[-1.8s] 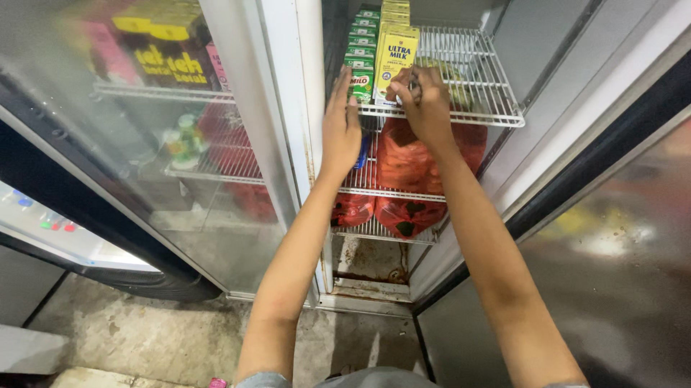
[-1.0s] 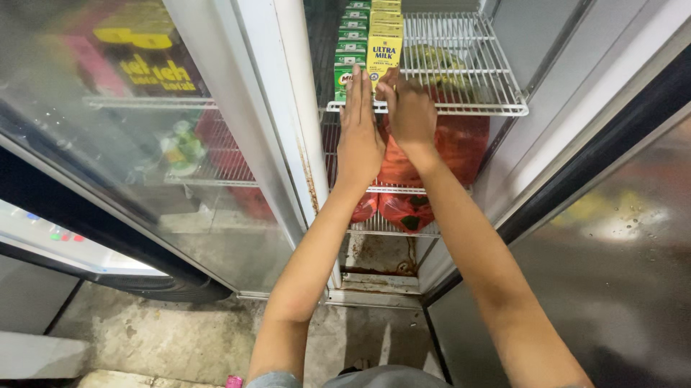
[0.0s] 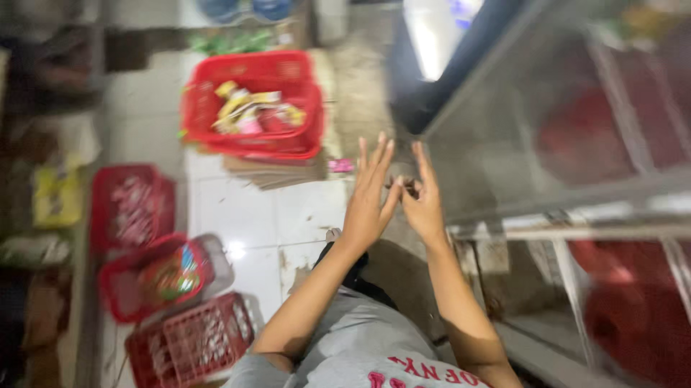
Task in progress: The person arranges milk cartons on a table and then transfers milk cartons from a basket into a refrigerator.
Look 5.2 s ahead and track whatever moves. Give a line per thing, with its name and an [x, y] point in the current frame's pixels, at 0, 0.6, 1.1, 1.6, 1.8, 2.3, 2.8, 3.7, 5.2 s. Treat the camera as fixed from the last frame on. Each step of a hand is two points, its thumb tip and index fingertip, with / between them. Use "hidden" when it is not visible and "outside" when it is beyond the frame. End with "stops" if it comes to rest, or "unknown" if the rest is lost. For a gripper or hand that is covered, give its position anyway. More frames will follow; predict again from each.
yellow Ultra Milk carton: hidden [232, 103] [232, 103] [232, 103] [230, 106] [222, 83] [188, 123] [172, 125] [232, 93]
yellow Ultra Milk carton: hidden [227, 89] [227, 89] [227, 89] [227, 89] [227, 89] [227, 89] [229, 88] [266, 98]
left hand: [399, 181]/[389, 142] [191, 142]/[167, 120] [187, 95]/[167, 75] [181, 95]/[163, 85] [193, 95]/[179, 88] [191, 90]/[178, 94] [171, 108]/[166, 115] [151, 107]/[140, 117] [219, 80]/[221, 62]
right hand: [397, 180]/[420, 140] [257, 113]/[266, 83] [238, 104]/[232, 84] [242, 107]/[230, 90] [242, 106]/[230, 89] [223, 87]/[221, 70] [208, 78]/[201, 66] [222, 89]/[214, 74] [243, 97]/[262, 72]

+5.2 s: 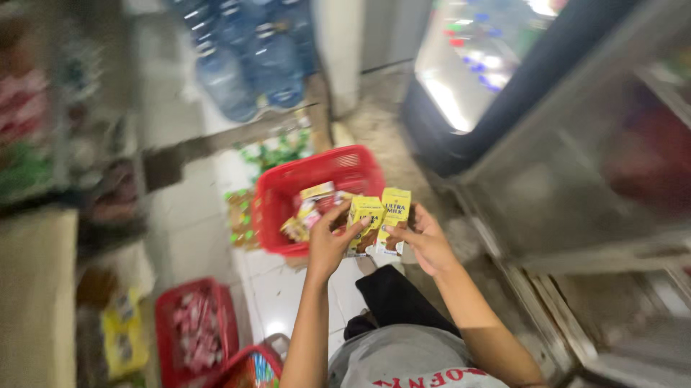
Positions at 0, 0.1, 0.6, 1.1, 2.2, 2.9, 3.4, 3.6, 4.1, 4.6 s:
yellow Ultra Milk carton: [364, 224] [393, 229] [598, 278] outside outside outside outside outside outside outside
yellow Ultra Milk carton: [394, 220] [425, 231] [690, 332] outside outside outside outside outside outside outside
left hand: [367, 222]/[354, 201] [397, 225]/[387, 203] [596, 273]/[608, 248] outside outside outside outside outside outside outside
right hand: [390, 231]/[394, 200] [421, 240]/[426, 210] [668, 336]/outside outside outside outside outside outside outside outside

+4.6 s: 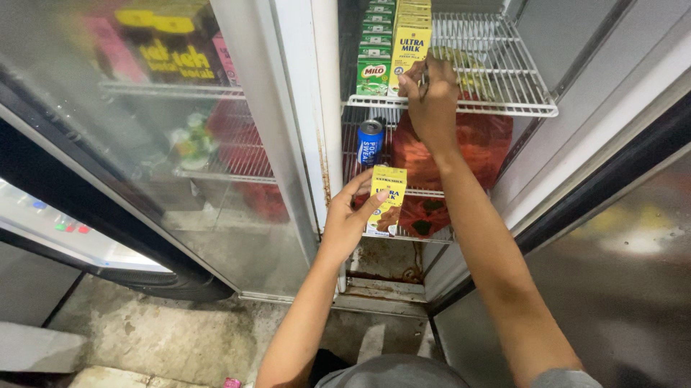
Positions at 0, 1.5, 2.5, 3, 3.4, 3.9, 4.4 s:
yellow Ultra Milk carton: [385, 200] [412, 60] [413, 53] [410, 57] [411, 57] [401, 60] [401, 60]
yellow Ultra Milk carton: [409, 58] [416, 20] hidden hidden hidden hidden hidden
left hand: [385, 194]/[378, 170] [385, 101]/[389, 60] [367, 125]/[373, 58] [372, 138]/[377, 72] [376, 143]/[378, 81] [378, 150]/[386, 93] [289, 285]/[260, 258]
right hand: [401, 78]/[418, 53] [406, 75]/[418, 62] [407, 73]/[420, 53] [404, 79]/[421, 54] [403, 84]/[417, 66] [402, 103]/[422, 78] [292, 254]/[290, 215]

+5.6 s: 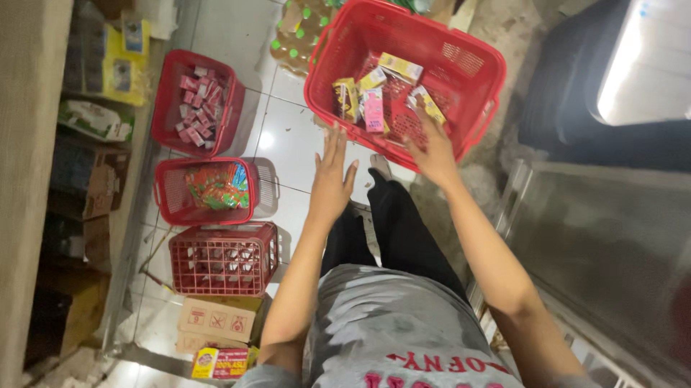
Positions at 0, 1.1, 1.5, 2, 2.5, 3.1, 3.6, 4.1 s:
yellow Ultra Milk carton: [378, 123] [375, 101] [385, 79] [344, 122] [352, 89] [313, 132] [210, 266] [222, 253]
yellow Ultra Milk carton: [345, 99] [345, 99] [345, 99] [346, 97] [395, 84] [362, 93] [263, 201] [253, 200]
left hand: [356, 164]/[343, 129] [360, 114]/[343, 96] [383, 105]/[362, 89] [359, 132]/[348, 132] [365, 99]/[348, 95] [333, 130]/[312, 124] [233, 247]/[219, 240] [250, 237]/[206, 232]
right hand: [407, 139]/[418, 109] [377, 113]/[376, 93] [401, 103]/[376, 88] [344, 96]/[351, 84] [404, 77]/[401, 74] [374, 66]/[349, 50] [249, 208]/[234, 190] [235, 213]/[218, 184]

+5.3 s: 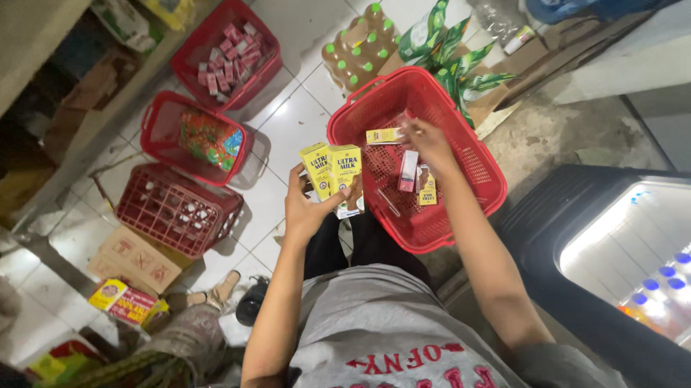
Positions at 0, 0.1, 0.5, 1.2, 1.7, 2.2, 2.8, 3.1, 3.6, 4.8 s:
yellow Ultra Milk carton: [318, 172] [316, 170] [305, 176] [263, 178] [184, 232] [66, 282] [72, 286] [202, 302] outside outside
yellow Ultra Milk carton: [347, 180] [345, 176] [333, 176] [291, 175] [216, 228] [108, 281] [106, 304] [226, 336] outside outside
yellow Ultra Milk carton: [385, 136] [388, 134] [385, 140] [395, 121] [291, 183] [180, 239] [167, 288] [272, 341] outside outside
left hand: [346, 192]/[310, 162] [344, 189]/[307, 163] [333, 187]/[295, 171] [294, 189]/[249, 173] [219, 244]/[175, 222] [108, 303]/[61, 264] [111, 326]/[76, 262] [221, 354]/[210, 277] outside outside
right hand: [403, 131]/[399, 126] [399, 131]/[402, 121] [394, 144]/[393, 124] [411, 136]/[405, 115] [294, 211]/[271, 166] [152, 269]/[137, 224] [134, 314]/[140, 279] [275, 366]/[280, 338] outside outside

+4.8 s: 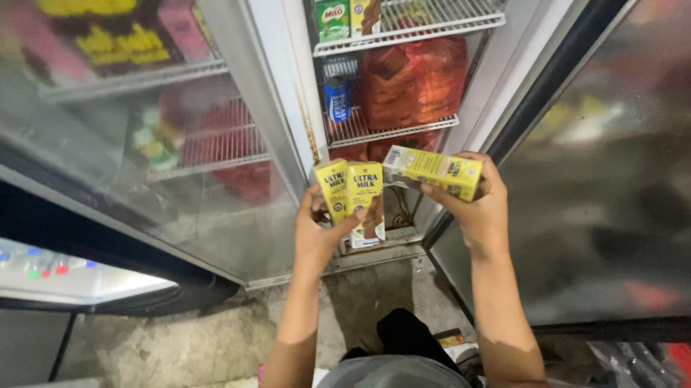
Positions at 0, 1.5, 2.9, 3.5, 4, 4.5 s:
yellow Ultra Milk carton: [334, 191] [380, 132] [378, 134] [379, 141] [380, 142] [400, 133]
yellow Ultra Milk carton: [366, 204] [411, 141] outside outside stops
yellow Ultra Milk carton: [433, 172] outside outside stops
left hand: [361, 215]/[331, 181] [411, 150]/[368, 126] [378, 133]/[359, 118] [378, 139]/[363, 126] [380, 140]/[367, 127] [401, 132]/[385, 118]
right hand: [425, 189]/[451, 157] [401, 2]/outside [448, 1]/[440, 4] outside [403, 7]/outside [404, 16]/outside

